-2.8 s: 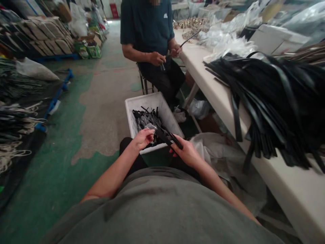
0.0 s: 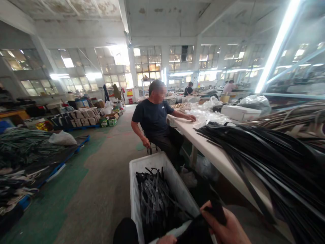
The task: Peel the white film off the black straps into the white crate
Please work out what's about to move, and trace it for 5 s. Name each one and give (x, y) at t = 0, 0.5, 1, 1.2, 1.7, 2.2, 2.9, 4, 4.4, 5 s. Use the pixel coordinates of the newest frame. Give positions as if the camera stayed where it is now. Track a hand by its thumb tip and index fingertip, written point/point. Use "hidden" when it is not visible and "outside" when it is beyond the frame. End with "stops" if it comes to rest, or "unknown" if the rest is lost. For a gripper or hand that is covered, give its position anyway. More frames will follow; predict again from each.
bunch of black straps: (217, 211) outside outside outside outside outside (235, 234) (185, 221) (178, 226) (174, 222)
white film sleeve: hidden outside (160, 183) hidden hidden hidden hidden hidden hidden hidden
white film sleeve: hidden hidden hidden hidden hidden hidden outside (133, 175) (151, 201) (147, 211)
right hand: (200, 208)/(202, 214) outside/(237, 233) outside outside outside outside (218, 238)/outside (184, 219)/(178, 231) (174, 241)/outside (167, 230)/(170, 235)

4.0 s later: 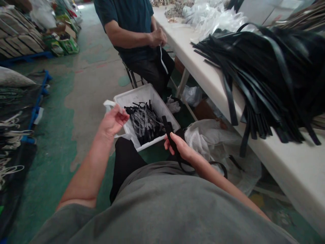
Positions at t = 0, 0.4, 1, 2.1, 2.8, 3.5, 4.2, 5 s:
bunch of black straps: (170, 134) (164, 138) (161, 136) (173, 130) (168, 133) (172, 140) (164, 135) (179, 108)
white film sleeve: (113, 106) (140, 126) (137, 132) (148, 121) (152, 130) (150, 126) (156, 131) (151, 160)
left hand: (118, 103)/(119, 110) (144, 124)/(143, 128) (152, 130)/(151, 132) (162, 131)/(159, 134) (159, 132)/(156, 134) (153, 128)/(149, 131) (156, 130)/(160, 130) (147, 123)/(150, 123)
right hand: (169, 133)/(164, 140) (161, 146)/(163, 151) (155, 141)/(157, 143) (169, 138)/(167, 128) (168, 140)/(164, 130) (171, 153)/(167, 139) (167, 140)/(163, 139) (170, 119)/(167, 110)

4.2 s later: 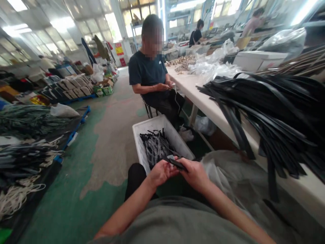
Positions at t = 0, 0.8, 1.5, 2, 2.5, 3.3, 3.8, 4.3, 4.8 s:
bunch of black straps: (177, 164) (189, 139) (188, 156) (223, 185) (213, 196) (249, 201) (219, 189) (192, 179) (189, 145)
white film sleeve: (169, 159) (163, 189) (175, 196) (163, 197) (158, 133) hidden hidden hidden hidden
left hand: (169, 159)/(173, 159) (161, 151)/(164, 151) (182, 176)/(186, 180) (165, 169)/(165, 172) (165, 148)/(164, 147) (175, 178)/(173, 182) (174, 113)/(183, 119) (203, 175)/(211, 183) (164, 151)/(168, 154)
right hand: (180, 169)/(176, 168) (181, 148)/(178, 140) (181, 162)/(177, 160) (208, 188)/(204, 186) (216, 203)/(211, 196) (244, 198)/(243, 199) unknown

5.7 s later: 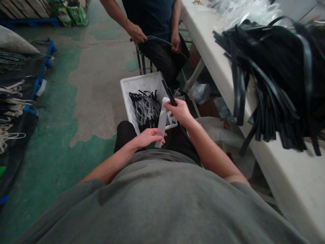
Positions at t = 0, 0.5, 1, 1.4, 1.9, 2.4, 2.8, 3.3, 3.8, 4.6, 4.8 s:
bunch of black straps: (170, 96) (170, 96) (171, 115) (161, 128) (166, 127) (175, 125) (175, 126) (171, 130) (166, 123) (165, 117) (171, 120)
white film sleeve: (162, 122) (157, 116) (146, 118) (148, 118) (147, 117) (147, 117) (147, 118) (145, 119) (143, 111) (152, 115) (149, 115)
left hand: (165, 138)/(166, 136) (162, 131)/(161, 134) (144, 112)/(146, 116) (146, 113)/(146, 115) (146, 112)/(147, 116) (147, 112)/(148, 116) (149, 114)/(148, 118) (153, 119)/(152, 120) (160, 120)/(158, 123) (162, 118)/(159, 121) (155, 115)/(153, 118)
right hand: (164, 104)/(165, 106) (163, 101)/(163, 106) (167, 121)/(166, 129) (163, 131)/(164, 136) (165, 129)/(165, 138) (168, 127)/(173, 132) (168, 126)/(173, 131) (167, 131)/(163, 123) (167, 127)/(163, 116) (167, 122)/(163, 112) (169, 124)/(165, 113)

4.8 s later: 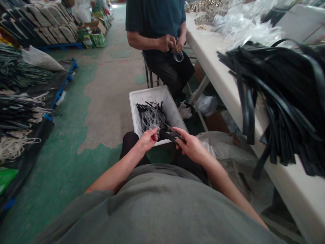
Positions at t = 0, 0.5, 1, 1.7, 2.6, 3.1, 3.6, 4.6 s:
bunch of black straps: (176, 135) (180, 138) (180, 140) (191, 148) (180, 130) (216, 143) (207, 187) (230, 175)
white film sleeve: (154, 129) (158, 130) (162, 132) (167, 137) (173, 155) (178, 159) (153, 98) hidden
left hand: (160, 129)/(158, 131) (163, 130)/(159, 132) (163, 133)/(163, 133) (153, 119)/(161, 121) (172, 144)/(175, 139) (169, 151)/(168, 154) (179, 138)/(177, 139) (179, 209)/(190, 194)
right hand: (174, 139)/(170, 128) (178, 142)/(174, 131) (181, 146)/(174, 136) (184, 149)/(181, 151) (175, 131)/(170, 129) (208, 144)/(202, 140) (202, 183)/(194, 174) (218, 171)/(221, 171)

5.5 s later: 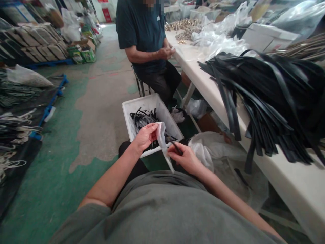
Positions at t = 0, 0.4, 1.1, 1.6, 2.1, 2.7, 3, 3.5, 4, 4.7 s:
bunch of black straps: (176, 147) (174, 126) (170, 117) (174, 109) (169, 123) (168, 124) (168, 123) (167, 124) (167, 122) (160, 135)
white film sleeve: (162, 141) (161, 135) (161, 132) (164, 131) (158, 138) (158, 136) (160, 133) (162, 136) (161, 136) (151, 123)
left hand: (159, 125)/(159, 126) (168, 138)/(166, 138) (165, 143)/(167, 142) (168, 140)/(168, 141) (165, 134)/(166, 140) (163, 136)/(158, 137) (163, 134)/(158, 135) (165, 150)/(163, 149) (166, 153)/(165, 156) (158, 129)/(157, 131)
right hand: (168, 152)/(168, 152) (164, 130)/(165, 131) (161, 119)/(162, 120) (164, 111)/(165, 113) (159, 129)/(160, 129) (159, 130)/(162, 129) (160, 128)/(163, 127) (159, 127)/(164, 127) (159, 125)/(162, 124) (156, 140)/(157, 140)

